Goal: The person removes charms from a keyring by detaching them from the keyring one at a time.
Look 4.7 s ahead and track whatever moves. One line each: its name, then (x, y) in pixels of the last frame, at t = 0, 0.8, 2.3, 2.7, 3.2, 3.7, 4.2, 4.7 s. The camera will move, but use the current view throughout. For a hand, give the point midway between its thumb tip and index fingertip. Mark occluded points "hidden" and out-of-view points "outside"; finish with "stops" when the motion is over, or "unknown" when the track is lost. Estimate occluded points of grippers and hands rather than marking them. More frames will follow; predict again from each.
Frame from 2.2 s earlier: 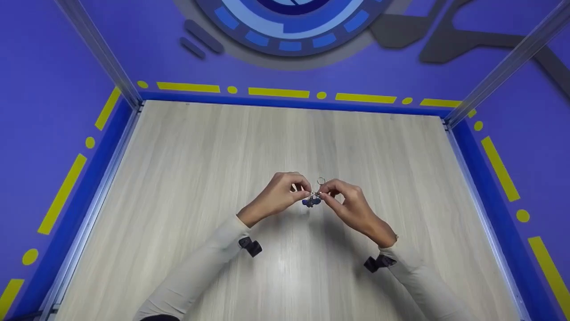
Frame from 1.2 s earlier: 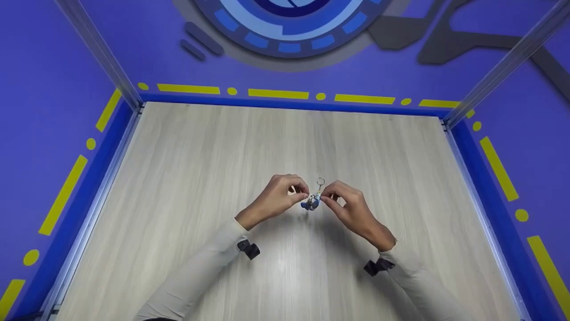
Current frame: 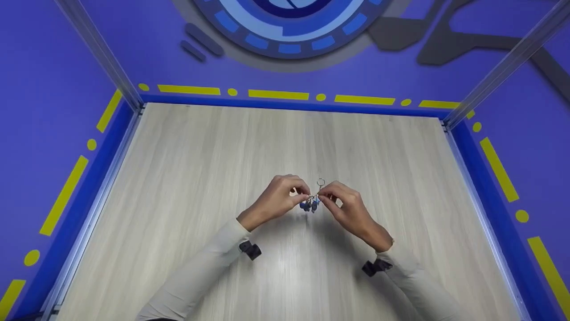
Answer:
keyring with key and charms: (307, 201) (303, 193) (295, 192) (298, 193) (301, 195) stops
wide dark blue charm: (314, 206) (316, 206) (333, 196) stops
left hand: (313, 199) (307, 191) (302, 190) (304, 190) (309, 191) stops
right hand: (322, 200) (326, 203) (338, 184) (330, 186) (309, 197) (307, 200) (310, 200) (315, 198)

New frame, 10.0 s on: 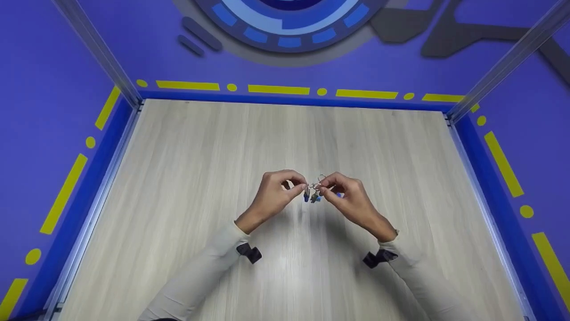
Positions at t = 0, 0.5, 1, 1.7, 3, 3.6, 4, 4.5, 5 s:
keyring with key and charms: (309, 190) (311, 190) (312, 193) (312, 195) (312, 198) stops
left hand: (310, 189) (313, 192) (316, 194) (315, 193) (316, 198) stops

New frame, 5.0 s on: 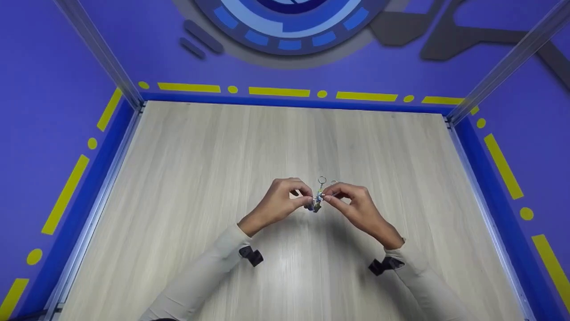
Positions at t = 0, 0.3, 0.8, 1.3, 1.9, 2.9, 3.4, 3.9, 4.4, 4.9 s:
keyring with key and charms: (313, 202) (313, 202) (313, 204) (313, 203) (314, 202) (311, 203) (311, 201) (301, 196) (296, 197) (297, 192)
green and blue charm: (317, 207) (318, 205) (316, 206) (316, 206) (318, 206) (315, 207) (315, 206) (332, 201) (344, 208) (345, 202)
left hand: (315, 202) (315, 202) (317, 204) (317, 204) (315, 202) (315, 203) (314, 201) (303, 195) (299, 195) (301, 191)
right hand: (327, 201) (326, 201) (324, 203) (325, 202) (327, 202) (323, 203) (325, 202) (342, 200) (354, 203) (354, 187)

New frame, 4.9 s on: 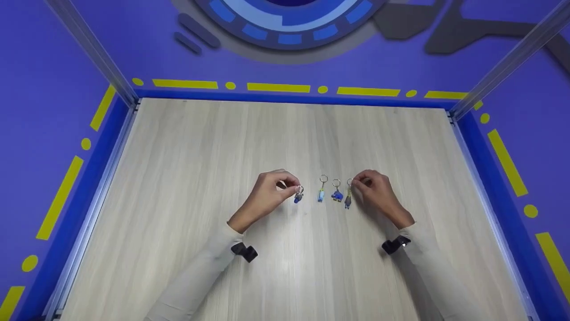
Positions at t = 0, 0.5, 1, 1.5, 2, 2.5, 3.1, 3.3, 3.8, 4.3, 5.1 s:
keyring with key and charms: (299, 193) (300, 188) (306, 188) (310, 190) stops
left hand: (303, 192) (305, 187) (310, 186) (315, 188) (311, 188) (310, 189) (314, 191) stops
right hand: (357, 185) (354, 181) (334, 189) (316, 192) (318, 191) stops

